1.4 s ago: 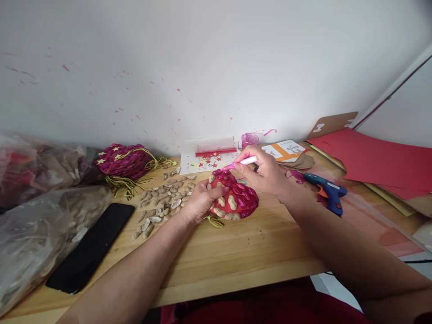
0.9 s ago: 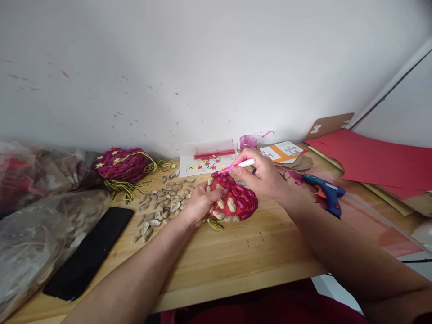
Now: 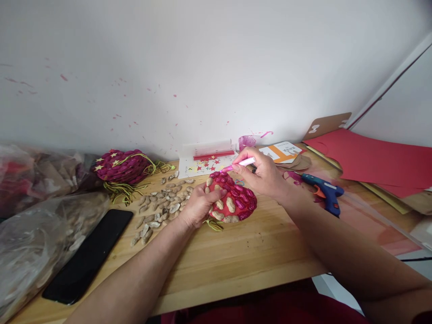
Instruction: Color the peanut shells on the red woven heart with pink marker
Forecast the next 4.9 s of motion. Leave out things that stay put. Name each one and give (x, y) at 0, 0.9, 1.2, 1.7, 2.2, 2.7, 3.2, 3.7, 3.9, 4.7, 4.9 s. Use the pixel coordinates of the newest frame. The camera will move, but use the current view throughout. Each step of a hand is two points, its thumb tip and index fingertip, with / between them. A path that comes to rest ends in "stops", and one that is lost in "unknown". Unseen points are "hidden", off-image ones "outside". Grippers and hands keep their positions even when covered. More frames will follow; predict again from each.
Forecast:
red heart ornament with peanut shells: (232, 198) (232, 198) (232, 198) (232, 199) (227, 193) (228, 193) (227, 188) stops
pink and white brush marker: (236, 166) (229, 176) (232, 172) (232, 171) (265, 129) (251, 137) (249, 138) (260, 132) (247, 154) (242, 175) (244, 171)
right hand: (234, 165)/(237, 166) (225, 179)/(226, 179) (230, 174)/(231, 176) (230, 171)/(232, 172) (259, 127)/(261, 128) (246, 141)/(248, 139) (244, 141)/(248, 140) (259, 125)/(259, 130) (243, 148)/(249, 150) (239, 174)/(241, 173) (241, 171)/(243, 170)

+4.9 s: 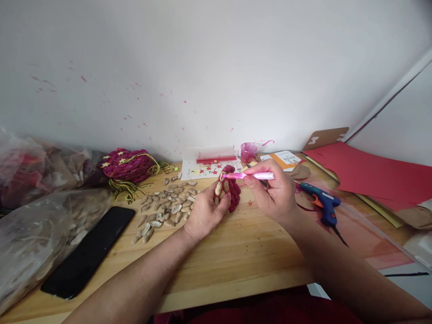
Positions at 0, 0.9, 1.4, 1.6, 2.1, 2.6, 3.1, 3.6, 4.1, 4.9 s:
red heart ornament with peanut shells: (229, 189) (231, 190) (231, 190) (231, 190) (233, 194) (235, 195) (236, 198) stops
pink and white brush marker: (248, 176) (250, 182) (248, 187) (247, 184) (247, 178) (246, 179) (244, 178) (243, 177) (250, 169) (246, 172)
left hand: (230, 195)/(228, 197) (233, 197)/(233, 194) (232, 197)/(232, 195) (233, 197)/(230, 199) (235, 195)/(231, 195) stops
right hand: (245, 176)/(247, 175) (244, 182)/(246, 182) (241, 187)/(244, 188) (243, 184)/(245, 185) (244, 178)/(247, 179) (242, 179)/(244, 180) (242, 178)/(244, 179) (243, 177)/(243, 179) (247, 171)/(248, 170) (245, 171)/(246, 172)

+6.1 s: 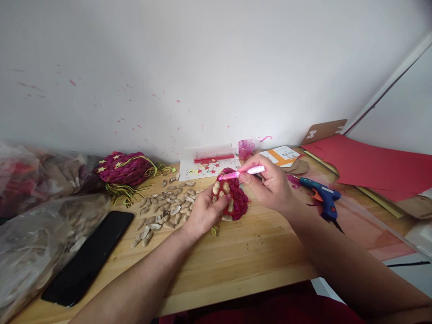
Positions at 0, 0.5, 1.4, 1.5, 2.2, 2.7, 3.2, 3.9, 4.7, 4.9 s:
pink and white brush marker: (242, 173) (246, 169) (248, 167) (245, 168) (241, 169) (244, 166) (241, 168) (243, 168) (241, 169) (239, 172)
left hand: (233, 195)/(228, 195) (232, 194)/(228, 195) (233, 188)/(224, 192) (232, 188)/(225, 191) (232, 191)/(225, 195) (233, 189)/(221, 195) (233, 189)/(222, 194) (229, 188)/(217, 196) stops

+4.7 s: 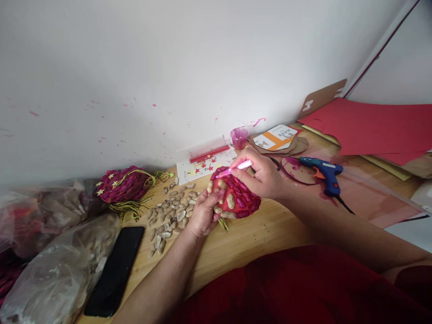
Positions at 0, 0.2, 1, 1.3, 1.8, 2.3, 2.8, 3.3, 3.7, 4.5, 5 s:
pink and white brush marker: (234, 168) (232, 172) (237, 165) (237, 163) (236, 165) (237, 164) (254, 124) (239, 130) (238, 129) (236, 161) (236, 165)
left hand: (227, 190)/(218, 197) (227, 190)/(217, 197) (229, 192)/(219, 197) (229, 192)/(219, 197) (228, 191)/(219, 196) (228, 191)/(218, 197) (226, 186)/(218, 194) (225, 185)/(221, 193) (226, 186)/(220, 191) (227, 190)/(224, 190) (228, 190)/(224, 192)
right hand: (232, 169)/(234, 171) (229, 171)/(232, 172) (236, 165)/(238, 165) (236, 163)/(238, 164) (235, 165)/(237, 166) (235, 163)/(237, 164) (250, 122)/(252, 123) (238, 134)/(238, 132) (236, 133)/(238, 132) (233, 159)/(238, 162) (235, 163)/(237, 164)

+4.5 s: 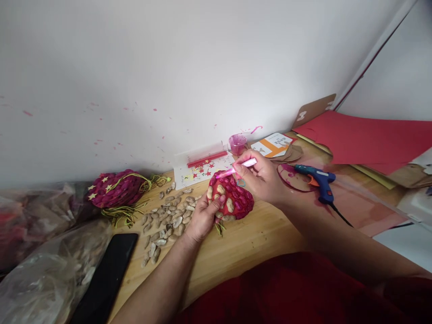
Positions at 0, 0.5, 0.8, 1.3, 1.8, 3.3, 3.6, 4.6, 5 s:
red heart ornament with peanut shells: (230, 195) (230, 196) (231, 196) (231, 197) (231, 197) (226, 191) (225, 190) (219, 185) (219, 185)
pink and white brush marker: (236, 168) (236, 171) (235, 172) (238, 169) (237, 171) (236, 176) (236, 175) (232, 180) (232, 176)
left hand: (226, 196)/(223, 196) (226, 196)/(222, 198) (226, 196)/(222, 199) (228, 197)/(222, 200) (227, 196)/(221, 199) (224, 197)/(225, 193) (224, 197)/(224, 190) stops
right hand: (234, 166)/(238, 169) (235, 169)/(236, 170) (233, 171)/(234, 171) (236, 168)/(237, 168) (235, 169)/(236, 170) (236, 176)/(236, 176) (236, 175)/(236, 175) (230, 180)/(230, 182) (229, 177)/(230, 180)

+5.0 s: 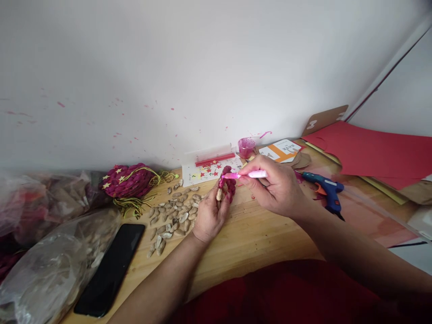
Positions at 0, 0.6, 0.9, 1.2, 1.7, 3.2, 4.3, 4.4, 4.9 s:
red heart ornament with peanut shells: (227, 185) (227, 185) (227, 185) (227, 185) (226, 186) (227, 186) (233, 193) stops
pink and white brush marker: (244, 176) (243, 180) (243, 177) (244, 175) (244, 170) (245, 169) (240, 170) (238, 171) (234, 175)
left hand: (228, 194)/(229, 189) (229, 194)/(229, 184) (229, 195)/(229, 184) (228, 195)/(230, 186) (227, 194)/(228, 183) (228, 193)/(227, 187) (230, 191)/(223, 193) stops
right hand: (241, 176)/(242, 179) (239, 180)/(241, 184) (240, 176)/(242, 180) (240, 175)/(242, 178) (244, 169)/(246, 171) (243, 168)/(245, 170) (240, 169)/(241, 170) (238, 171)/(238, 172) (235, 174)/(235, 176)

